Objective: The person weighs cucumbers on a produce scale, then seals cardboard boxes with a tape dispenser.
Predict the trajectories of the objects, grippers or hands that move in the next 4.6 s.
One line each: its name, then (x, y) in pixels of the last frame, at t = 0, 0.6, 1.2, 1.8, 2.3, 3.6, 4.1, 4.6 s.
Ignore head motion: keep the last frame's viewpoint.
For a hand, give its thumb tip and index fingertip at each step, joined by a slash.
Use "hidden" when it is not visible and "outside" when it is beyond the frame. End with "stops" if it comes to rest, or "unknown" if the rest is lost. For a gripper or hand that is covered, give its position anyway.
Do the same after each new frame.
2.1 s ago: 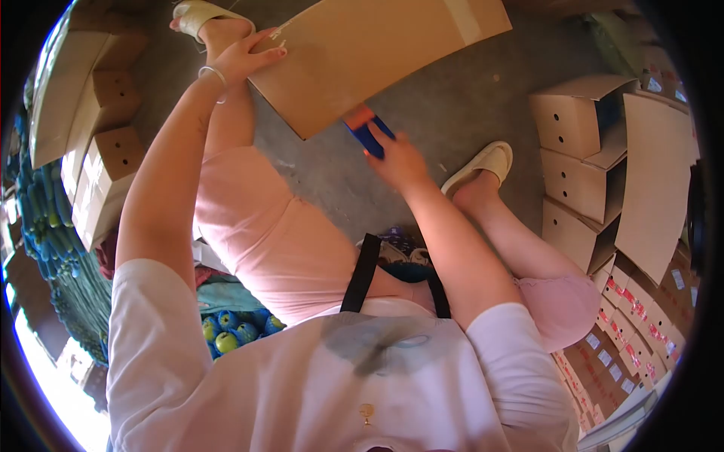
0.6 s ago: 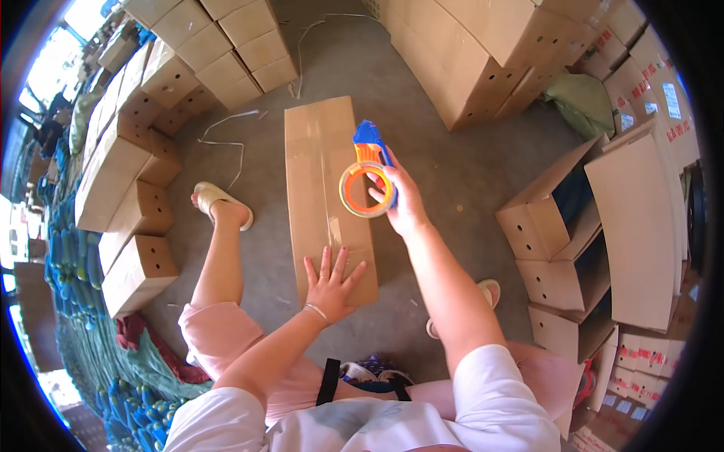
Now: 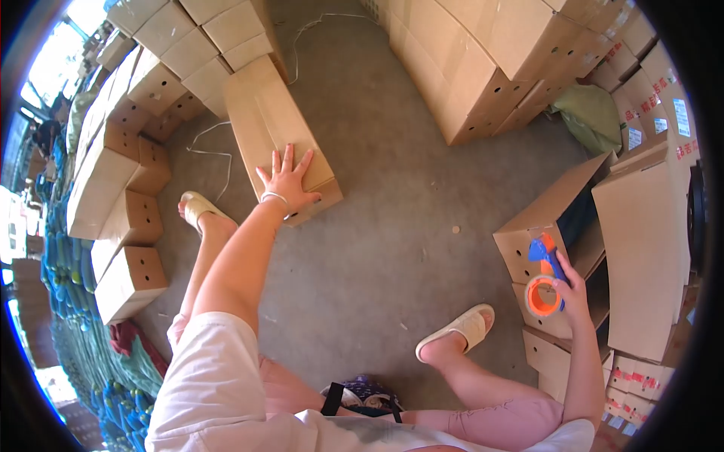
blue and orange tape dispenser: (545, 275) (533, 274) (655, 251) (644, 297) outside (328, 382) (331, 386) (334, 429)
long cardboard box: (279, 138) (288, 141) (290, 209) stops
long cardboard box: (549, 226) (549, 226) (549, 226) (549, 226) (483, 235) (363, 299) stops
left hand: (319, 200)/(311, 153) (314, 211)/(313, 163) (320, 241)/(319, 207) (415, 317)/(418, 300) (399, 344)/(436, 353) (155, 358)/(165, 353) (236, 327)/(242, 328) (240, 437)/(242, 427)
right hand: (554, 283)/(556, 251) (537, 281)/(541, 253) (658, 256)/(668, 229) (646, 309)/(660, 275) outside (351, 395)/(320, 376) (360, 396)/(320, 383) (366, 434)/(327, 432)

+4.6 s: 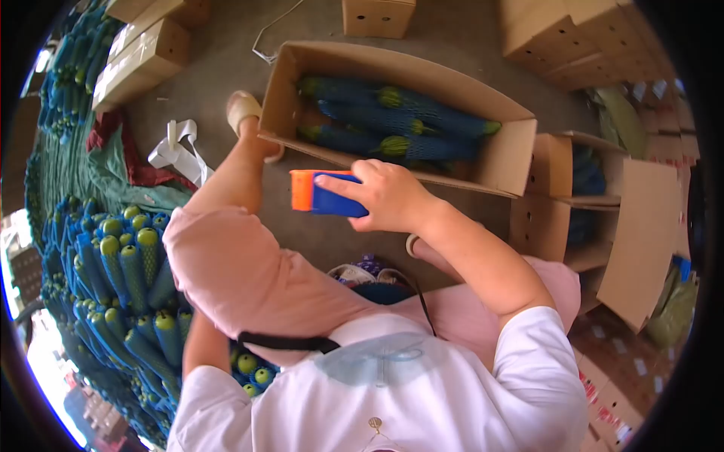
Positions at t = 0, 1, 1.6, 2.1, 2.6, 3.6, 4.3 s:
blue and orange tape dispenser: (328, 193) (475, 72) (392, 91) (329, 102) (317, 103) (459, 123) (460, 131)
long cardboard box: (396, 116) (396, 119) (375, 119) (353, 107) (353, 107) (382, 119) (359, 103)
left hand: (193, 200)/(201, 193) (332, 124)/(319, 104) (294, 91)/(284, 89) (294, 84)/(311, 90) (280, 89)/(290, 97) (309, 82)/(286, 92) (353, 73)/(349, 48)
right hand: (357, 222)/(321, 187) (496, 97)/(478, 68) (411, 114)/(398, 76) (354, 125)/(327, 88) (347, 124)/(320, 89) (480, 145)/(461, 113) (477, 157)/(470, 123)

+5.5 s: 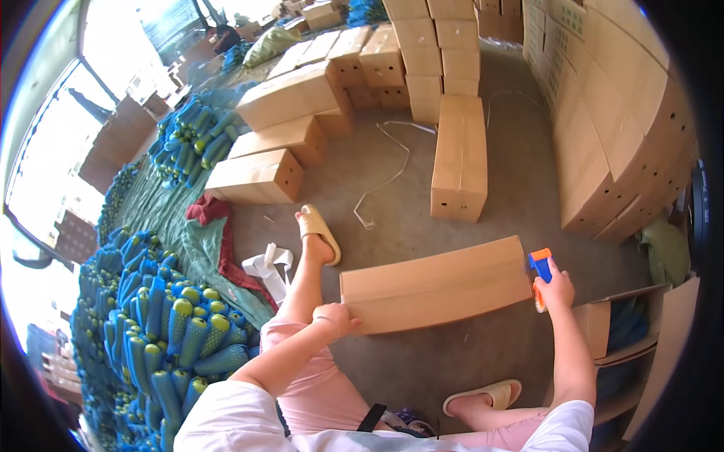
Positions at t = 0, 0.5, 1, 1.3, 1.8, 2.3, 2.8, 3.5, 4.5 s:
blue and orange tape dispenser: (542, 273) (520, 382) (479, 388) (492, 369) (524, 372) (495, 268) (507, 324) (499, 336) (474, 308)
long cardboard box: (436, 286) (436, 318) (449, 338) (449, 338) (468, 354) (432, 303) (430, 273) (431, 283) (432, 282)
left hand: (362, 315)/(340, 299) (412, 345)/(415, 297) (445, 359)/(454, 365) (496, 332)/(494, 337) (493, 295)/(490, 295) (477, 330)/(478, 286) (443, 268)/(445, 234) (445, 274)/(448, 244) (440, 236)/(439, 227)
right hand: (536, 281)/(551, 257) (515, 403)/(545, 360) (473, 411)/(492, 383) (485, 396)/(505, 366) (515, 393)/(536, 363) (495, 283)/(506, 255) (503, 343)/(513, 315) (491, 355)/(504, 331) (472, 300)/(480, 291)

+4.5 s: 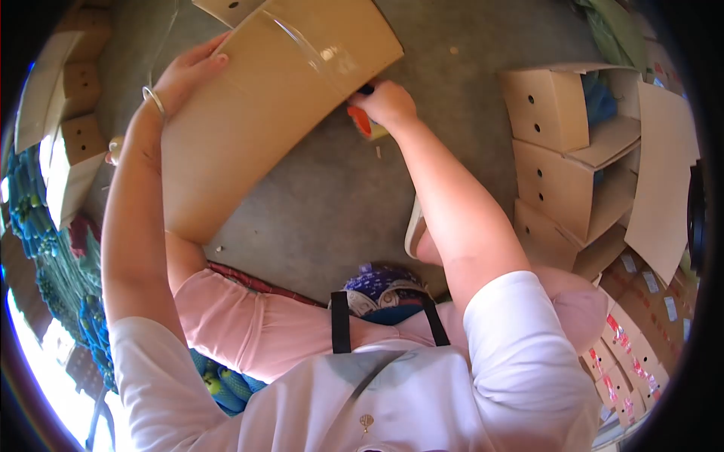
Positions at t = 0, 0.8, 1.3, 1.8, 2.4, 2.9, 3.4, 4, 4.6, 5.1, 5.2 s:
blue and orange tape dispenser: (365, 113) (326, 176) (472, 188) (394, 337) (370, 334) (335, 318) (403, 303) (253, 219) (234, 205) (319, 210) (318, 209)
long cardboard box: (277, 113) (291, 141) (344, 175) (382, 190) (382, 190) (382, 190) (410, 154) (328, 141) (277, 118) (269, 104) (269, 107)
left hand: (225, 54)/(231, 39) (218, 214)/(175, 201) (320, 279)/(281, 248) (336, 271)/(356, 270) (313, 300)/(332, 308) (305, 262)/(303, 260) (320, 178)/(324, 174) (314, 256)/(263, 218) (225, 211)/(166, 164) (189, 170)/(164, 118) (188, 168)/(163, 119)
right hand: (356, 104)/(362, 84) (357, 167)/(347, 127) (507, 206)/(514, 145) (405, 348)/(409, 342) (382, 345)/(376, 347) (355, 338)/(340, 321) (409, 328)/(411, 296) (259, 241)/(252, 189) (259, 233)/(234, 195) (329, 235)/(322, 204) (326, 235)/(321, 201)

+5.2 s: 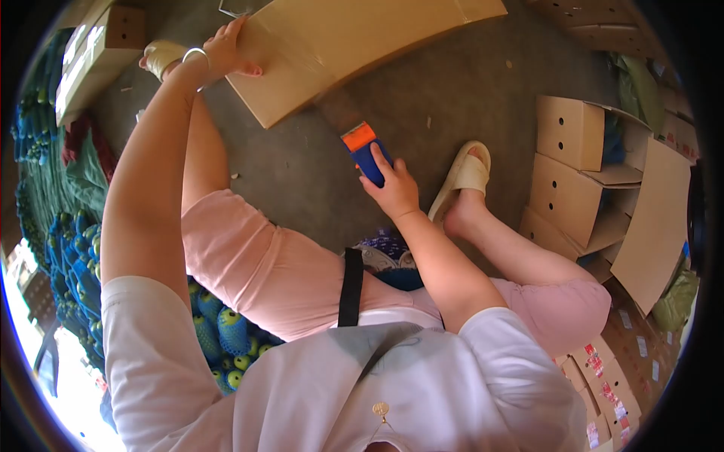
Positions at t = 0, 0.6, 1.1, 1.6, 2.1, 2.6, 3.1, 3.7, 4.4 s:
blue and orange tape dispenser: (366, 154) (404, 190) (561, 83) (571, 16) (579, 145) (587, 145) (541, 108) (595, 70) outside
long cardboard box: (351, 47) (387, 47) (400, 85) (449, 35) outside stops
long cardboard box: (586, 136) (586, 136) (586, 136) (586, 136) (586, 136) (599, 133) (604, 137) (387, 90) (376, 86)
left hand: (253, 70)/(246, 17) (282, 126)/(276, 78) (292, 133)/(255, 125) (421, 134)/(432, 145) (470, 54)/(466, 50) (311, 114)/(315, 106) (341, 107)/(349, 97) (288, 92)/(277, 81) (270, 85)/(235, 68)
right hand: (365, 182)/(374, 146) (403, 179)/(389, 160) (581, 85)/(580, 74) (600, 30)/(583, 7) (587, 142)/(585, 126) (593, 141)/(591, 123) (536, 116)/(553, 95) (597, 116)/(618, 59) outside

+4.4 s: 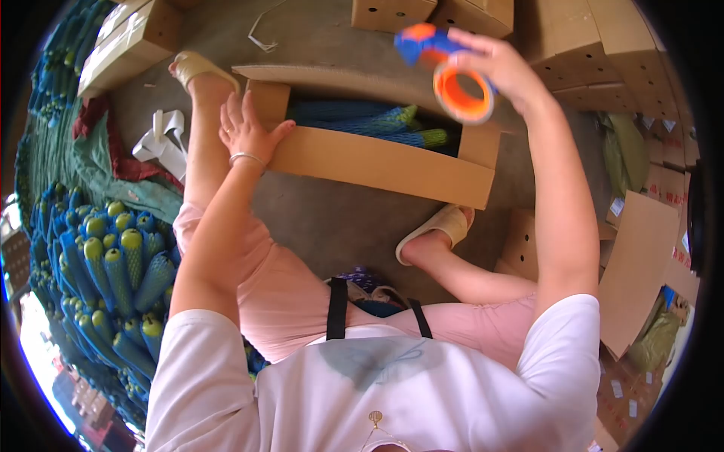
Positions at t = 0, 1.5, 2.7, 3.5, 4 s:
blue and orange tape dispenser: (447, 68) (324, 108) (512, 176) (558, 141) (505, 260)
long cardboard box: (373, 136) (372, 127) (389, 154) (402, 149) (420, 198)
left hand: (283, 119)/(257, 97) (270, 106)/(261, 110) (268, 82)/(254, 85) (372, 136)/(360, 104) (482, 221)/(479, 223)
right hand: (453, 61)/(447, 30) (345, 135)/(329, 91) (512, 186)/(502, 161) (558, 158)/(578, 130) (493, 291)/(526, 262)

